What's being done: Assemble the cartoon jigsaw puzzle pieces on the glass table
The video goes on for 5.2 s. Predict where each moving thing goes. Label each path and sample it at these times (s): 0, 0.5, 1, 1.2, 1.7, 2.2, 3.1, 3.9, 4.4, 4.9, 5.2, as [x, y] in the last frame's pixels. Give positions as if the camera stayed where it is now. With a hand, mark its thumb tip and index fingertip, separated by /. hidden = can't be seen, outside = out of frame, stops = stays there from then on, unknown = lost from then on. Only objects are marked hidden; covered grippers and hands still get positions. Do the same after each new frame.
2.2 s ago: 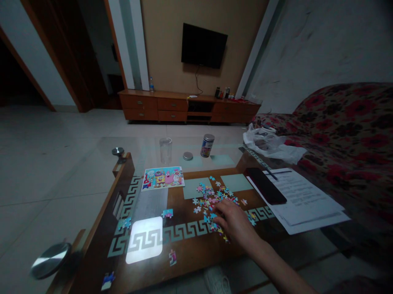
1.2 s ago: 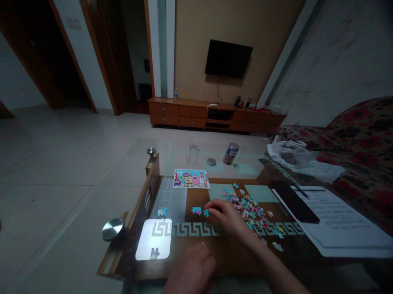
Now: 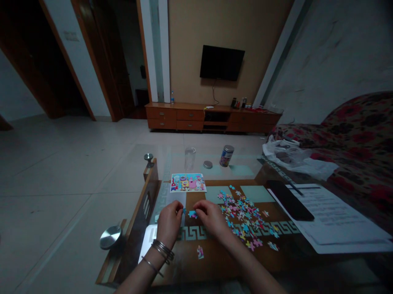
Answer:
small blue puzzle piece: [184, 211] [182, 211] [186, 217] [186, 217] [185, 217] [184, 217] [184, 217] [183, 216] [183, 216] [184, 222] [183, 221]
left hand: [180, 211]/[183, 212] [178, 213]/[186, 211] [184, 218]/[183, 216] [183, 219]/[183, 216] [183, 220]/[184, 215] [179, 218]/[183, 214] [182, 219]/[184, 217] [178, 219]/[181, 215] [180, 218]/[181, 216] [181, 222]/[182, 222] [183, 222]/[182, 220]
right hand: [200, 210]/[193, 210] [196, 216]/[192, 210] [196, 216]/[192, 215] [196, 216]/[192, 214] [196, 215]/[194, 214] [196, 215]/[194, 214] [193, 215]/[191, 214] [193, 216]/[191, 214] [196, 215]/[193, 213] [194, 217]/[193, 212] [218, 212]/[215, 211]

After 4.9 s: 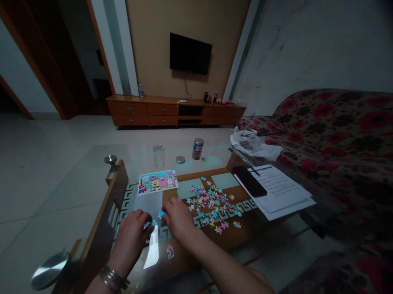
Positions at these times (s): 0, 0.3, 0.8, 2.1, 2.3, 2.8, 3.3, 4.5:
turquoise patterned puzzle piece: hidden hidden hidden [237, 208] [233, 206] [200, 208] [163, 221] [126, 223]
left hand: [149, 224]/[151, 224] [152, 223]/[151, 222] [184, 238]/[189, 242] [193, 250]/[201, 252] [195, 252]/[201, 252] [188, 242]/[192, 231] [162, 221]/[162, 221] [122, 228]/[125, 221]
right hand: [164, 216]/[163, 211] [188, 205]/[185, 205] [228, 226]/[228, 222] [240, 214]/[237, 213] [238, 215]/[236, 214] [201, 206]/[203, 208] [161, 221]/[167, 220] [134, 217]/[130, 219]

